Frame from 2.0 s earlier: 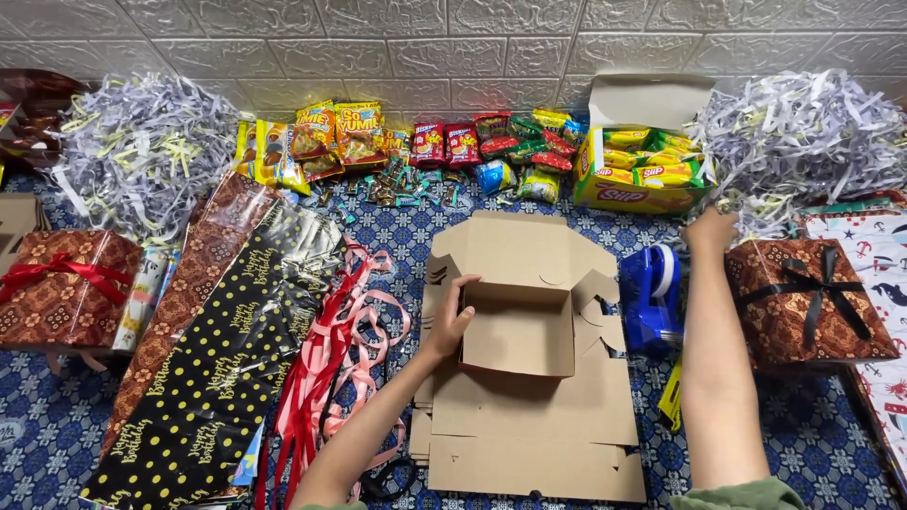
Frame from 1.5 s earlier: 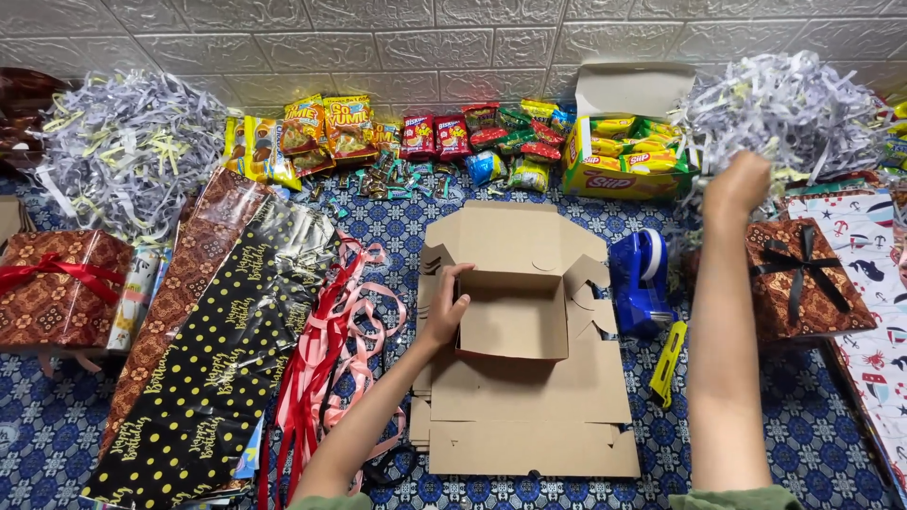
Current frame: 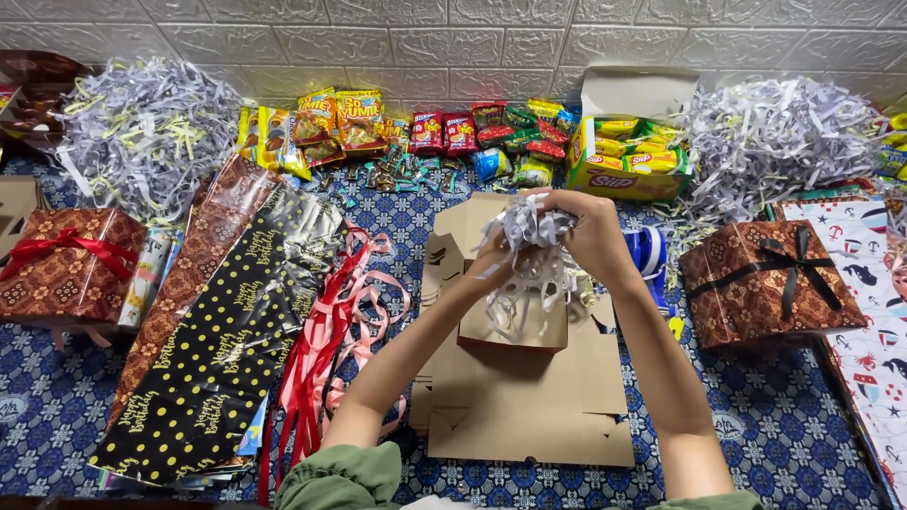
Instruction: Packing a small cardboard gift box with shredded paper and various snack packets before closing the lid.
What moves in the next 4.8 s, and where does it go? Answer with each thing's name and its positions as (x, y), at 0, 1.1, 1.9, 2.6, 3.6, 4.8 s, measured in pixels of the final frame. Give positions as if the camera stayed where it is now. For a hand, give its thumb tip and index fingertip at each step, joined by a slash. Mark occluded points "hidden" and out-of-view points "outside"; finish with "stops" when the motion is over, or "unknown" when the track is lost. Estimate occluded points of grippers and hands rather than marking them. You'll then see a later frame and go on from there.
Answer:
handful of shredded paper: (530, 244) (490, 225) (481, 228) (545, 270) (526, 283) (520, 312)
left hand: (532, 239)/(522, 221) (464, 211)/(463, 184) (450, 239)/(442, 221) (547, 243)/(531, 204) (506, 282)/(520, 269) (480, 308)/(496, 312)
right hand: (542, 223)/(530, 211) (540, 261)/(529, 258) (591, 258)/(577, 253) (551, 249)/(545, 238) (639, 184)/(628, 178) (739, 196)/(741, 174)

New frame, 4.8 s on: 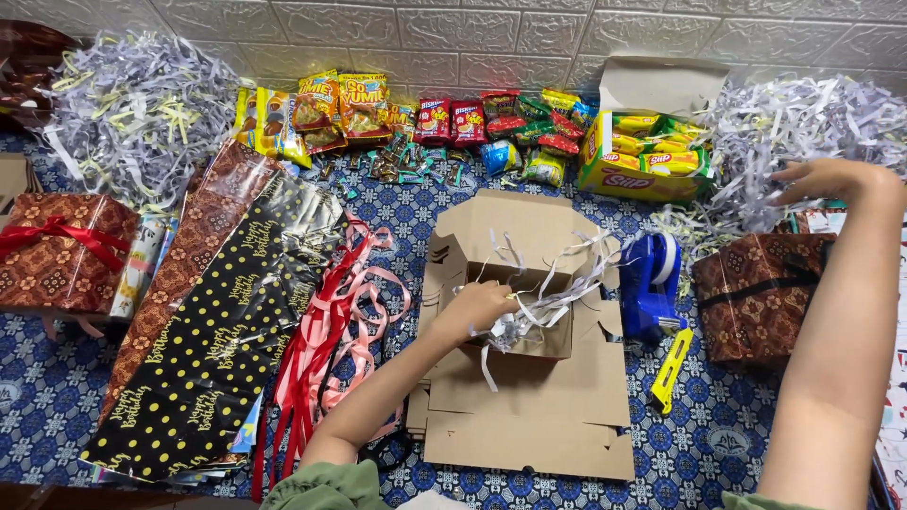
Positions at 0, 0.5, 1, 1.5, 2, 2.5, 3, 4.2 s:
handful of shredded paper: (527, 315) (534, 306) (533, 262) (559, 265) (541, 277) (527, 314) (519, 322) (520, 333)
left hand: (486, 309)/(502, 313) (490, 299)/(526, 285) (535, 247)/(531, 234) (528, 274)/(557, 246) (474, 236)/(486, 223) (506, 325)/(506, 322) (493, 314)/(502, 307) (512, 333)/(504, 329)
right hand: (767, 202)/(769, 177) (748, 187)/(777, 155) (578, 323)/(556, 237) (543, 263)/(535, 255) (523, 287)/(522, 250) (541, 298)/(542, 277) (529, 323)/(512, 295) (536, 328)/(528, 324)

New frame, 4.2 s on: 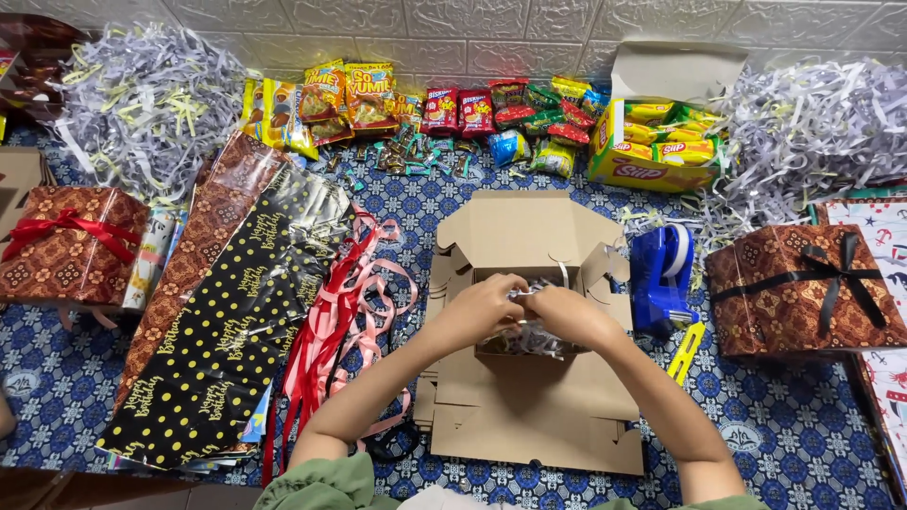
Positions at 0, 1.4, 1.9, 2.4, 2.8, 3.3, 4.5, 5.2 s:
handful of shredded paper: (526, 327) (535, 319) (539, 320) (541, 320) (523, 332) (533, 317) (511, 307) (514, 312)
left hand: (518, 327)/(510, 322) (509, 331)/(505, 324) (515, 336)/(514, 315) (525, 330)/(532, 304) (502, 312)/(510, 303) (520, 324)/(512, 308) (478, 343)/(495, 302) (488, 335)/(487, 300)
right hand: (543, 321)/(535, 318) (637, 218)/(628, 208) (784, 166)/(838, 101) (593, 271)/(580, 267) (537, 313)/(524, 300) (555, 300)/(553, 295) (519, 285)/(511, 283) (510, 269)/(509, 271)

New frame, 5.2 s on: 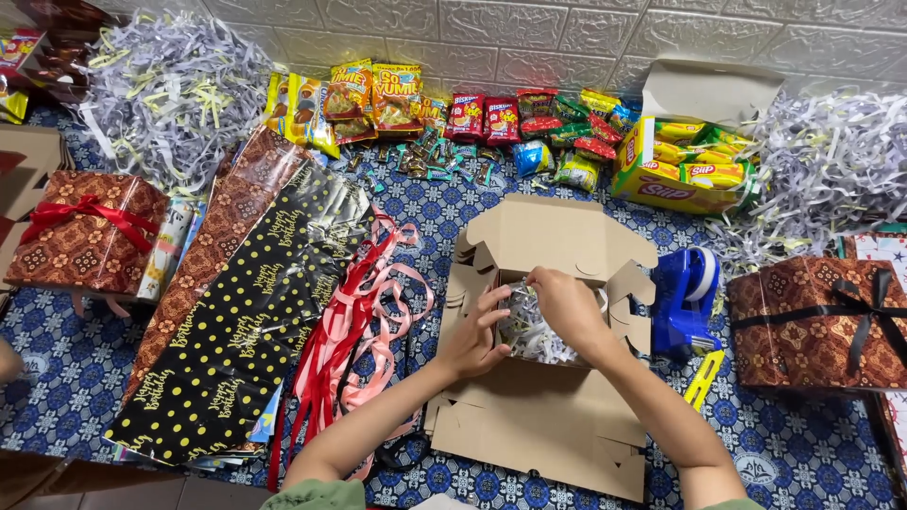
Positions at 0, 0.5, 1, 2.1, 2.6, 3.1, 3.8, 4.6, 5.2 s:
handful of shredded paper: (534, 327) (550, 307) (538, 321) (540, 318) (549, 308) (538, 316) (547, 307) (551, 309) (542, 316)
left hand: (510, 351)/(511, 316) (513, 355)/(511, 325) (516, 352)/(500, 333) (516, 345)/(501, 330) (517, 344)/(502, 330) (516, 344)/(501, 329) (514, 338)/(502, 329) (487, 309)/(500, 317) (485, 307)/(501, 315)
right hand: (534, 284)/(532, 285) (519, 341)/(514, 334) (530, 325)/(522, 295) (577, 320)/(543, 291) (529, 334)/(517, 314) (542, 298)/(546, 293) (527, 343)/(525, 351) (518, 337)/(506, 300) (560, 309)/(538, 285)

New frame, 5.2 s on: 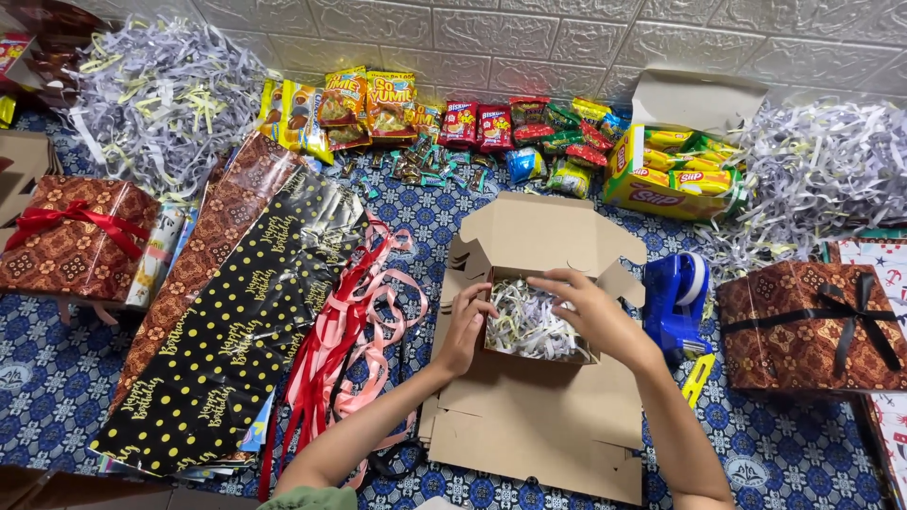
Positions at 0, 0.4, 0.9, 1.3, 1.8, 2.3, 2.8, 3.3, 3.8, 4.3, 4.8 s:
yellow Walens Choco Soes packet: (302, 119) (302, 119) (302, 119) (302, 119) (302, 119) (302, 119) (302, 119) (300, 106) (263, 52) (443, 204) (510, 275)
left hand: (479, 311)/(495, 318) (478, 311)/(496, 316) (479, 311)/(493, 317) (484, 314)/(493, 316) (488, 316)/(498, 314) (476, 323)/(473, 305) (332, 146)/(322, 139) (336, 160)/(307, 108) (291, 104)/(270, 58) (467, 259)/(424, 226) (527, 335)/(497, 278)
right hand: (553, 311)/(531, 288) (604, 337)/(594, 337) (556, 329)/(548, 329) (553, 329)/(543, 323) (556, 320)/(546, 334) (540, 361)/(534, 352) (541, 355)/(534, 348) (542, 351)/(532, 343) (544, 350)/(534, 344) (535, 366)/(531, 359) (534, 370)/(525, 359)

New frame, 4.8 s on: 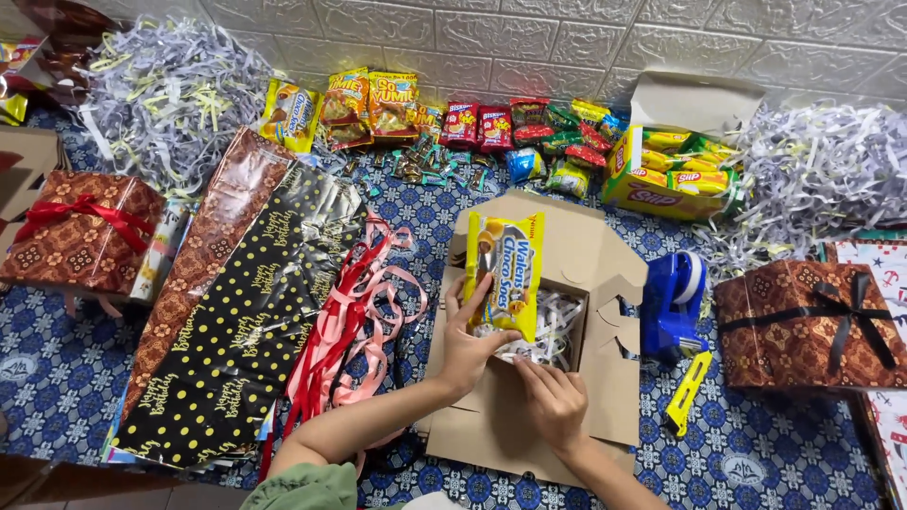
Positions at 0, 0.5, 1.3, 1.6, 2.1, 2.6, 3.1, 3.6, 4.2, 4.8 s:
yellow Walens Choco Soes packet: (503, 275) (527, 291) (541, 296) (561, 289) (587, 293) (550, 319) (544, 312) (533, 310) (550, 300) (512, 317)
left hand: (520, 335)/(491, 278) (528, 342)/(508, 297) (549, 342)/(540, 308) (506, 360)/(517, 342) (532, 381)/(536, 374) (525, 316)/(519, 300) (512, 303)/(513, 298) (485, 293)/(503, 267) (496, 344)/(496, 310) (496, 345)/(489, 308)
right hand: (527, 370)/(518, 359) (567, 369)/(584, 328) (558, 311)/(582, 281) (582, 303)/(603, 284) (592, 307)/(635, 264) (573, 330)/(591, 276) (576, 319)/(606, 268) (534, 336)/(539, 296) (546, 323)/(578, 286) (526, 342)/(523, 306)

